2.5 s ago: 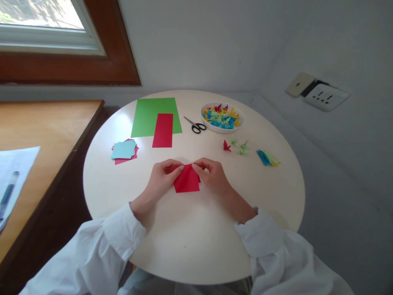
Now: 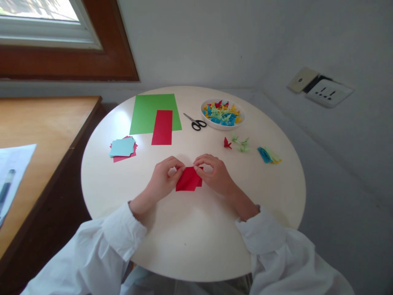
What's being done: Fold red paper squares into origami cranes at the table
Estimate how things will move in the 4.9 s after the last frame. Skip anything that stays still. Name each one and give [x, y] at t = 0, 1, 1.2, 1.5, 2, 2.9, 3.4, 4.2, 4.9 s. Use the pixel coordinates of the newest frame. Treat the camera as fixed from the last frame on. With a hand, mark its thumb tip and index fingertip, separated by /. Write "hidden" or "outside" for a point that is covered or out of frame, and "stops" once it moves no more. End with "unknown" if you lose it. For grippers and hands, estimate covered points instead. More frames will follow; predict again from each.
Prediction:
red paper sheet: [189, 179] [193, 178] [195, 170] [192, 170] [192, 172] [194, 175] stops
left hand: [181, 169]/[184, 173] [185, 170]/[189, 165] [187, 169]/[179, 143] [187, 167]/[180, 145] [180, 171]/[186, 170] [181, 181]/[188, 176] [180, 182]/[189, 175] [180, 182]/[191, 175] [177, 183]/[188, 177]
right hand: [197, 168]/[195, 171] [194, 169]/[189, 160] [197, 165]/[194, 155] [198, 163]/[195, 154] [205, 165]/[197, 159] [203, 157]/[196, 156] [204, 158]/[194, 158] [203, 157]/[196, 156] [204, 158]/[195, 159]

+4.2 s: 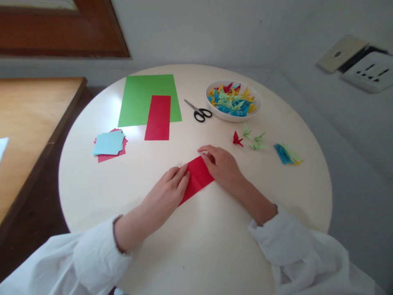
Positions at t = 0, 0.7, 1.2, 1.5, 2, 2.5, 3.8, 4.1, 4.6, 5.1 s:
red paper sheet: [195, 178] [195, 178] [194, 179] [193, 177] [193, 181] [193, 189] [202, 177] [196, 179] [196, 185] [194, 176]
left hand: [178, 187]/[191, 176] [174, 188]/[188, 179] [174, 185]/[189, 178] [172, 185]/[186, 178] [181, 171]/[188, 163] [184, 176]/[188, 179] [176, 165]/[178, 163] [187, 170]/[189, 174] [187, 171]/[190, 176] [182, 168]/[183, 172]
right hand: [206, 155]/[197, 153] [207, 157]/[196, 158] [205, 156]/[198, 154] [199, 171]/[201, 156] [202, 174]/[192, 169] [199, 176]/[192, 179] [211, 169]/[204, 173] [203, 171]/[195, 171] [197, 172]/[194, 177] [217, 163]/[214, 166]

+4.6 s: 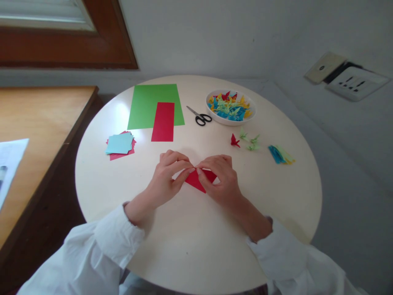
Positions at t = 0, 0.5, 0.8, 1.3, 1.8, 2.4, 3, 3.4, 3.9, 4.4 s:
red paper sheet: [198, 179] [197, 171] [197, 171] [191, 181] [194, 178] [201, 172] [198, 176] [195, 170] [199, 186] [204, 171]
left hand: [191, 167]/[193, 172] [186, 164]/[187, 168] [185, 162]/[185, 166] [188, 168]/[192, 171] [184, 167]/[187, 172] [189, 162]/[187, 158] [190, 166]/[192, 170] [183, 159]/[186, 164] [189, 167]/[194, 170] [196, 169]/[194, 146]
right hand: [199, 168]/[197, 172] [217, 161]/[214, 163] [213, 162]/[213, 155] [197, 169]/[197, 174] [202, 166]/[201, 171] [214, 160]/[211, 164] [200, 166]/[197, 170] [214, 160]/[211, 163] [203, 159]/[196, 161] [205, 165]/[202, 152]

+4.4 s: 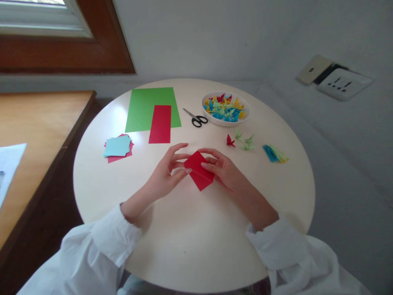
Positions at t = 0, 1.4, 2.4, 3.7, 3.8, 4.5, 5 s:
red paper sheet: [200, 170] [192, 178] [190, 179] [190, 179] [191, 180] [183, 181] [183, 181]
red paper square: hidden hidden [201, 170] [204, 170] [205, 170] [182, 130] [167, 130]
left hand: [192, 169]/[190, 147] [180, 178]/[182, 176] [183, 186]/[190, 171] [185, 187]/[189, 170] [185, 187]/[190, 170] [168, 169]/[173, 158] [157, 175]/[167, 166]
right hand: [200, 165]/[198, 152] [202, 157]/[195, 156] [206, 161]/[199, 154] [212, 168]/[206, 161] [214, 167]/[206, 161] [191, 129]/[186, 126] [174, 125]/[168, 126]

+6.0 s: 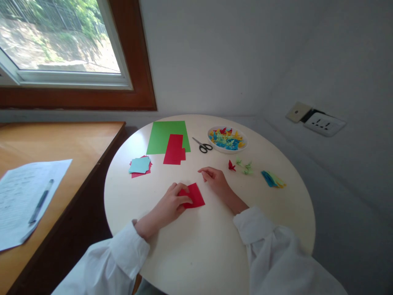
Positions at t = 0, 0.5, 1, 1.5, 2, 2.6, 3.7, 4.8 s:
red paper sheet: [193, 196] [196, 190] [199, 187] [200, 189] stops
left hand: [186, 204]/[195, 207] [186, 192]/[192, 193] [195, 195]/[195, 197] [193, 193]/[195, 197] [193, 191]/[191, 198] [194, 192]/[190, 199] [192, 193]/[199, 183] [192, 193]/[199, 183]
right hand: [202, 172]/[198, 173] [198, 205]/[194, 187] [205, 193]/[201, 194] [206, 187]/[202, 180] [205, 186]/[202, 186] [205, 186]/[201, 187] [203, 187]/[202, 187] [216, 187]/[209, 180]

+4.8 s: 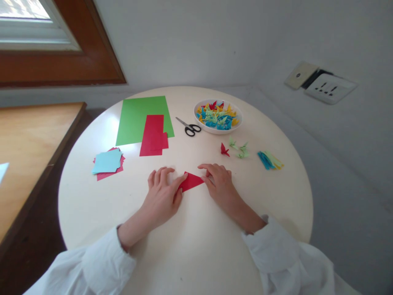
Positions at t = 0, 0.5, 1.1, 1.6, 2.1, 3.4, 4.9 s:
left hand: [178, 188]/[186, 175] [177, 188]/[186, 175] [174, 188]/[186, 173] [192, 201]/[196, 195] [172, 206]/[178, 193] [191, 204]/[192, 186] [172, 209]/[179, 192]
right hand: [207, 176]/[198, 170] [204, 189]/[189, 180] [194, 192]/[189, 174] [196, 191]/[192, 170] [194, 190]/[190, 172] [206, 189]/[198, 181] [196, 193]/[190, 185]

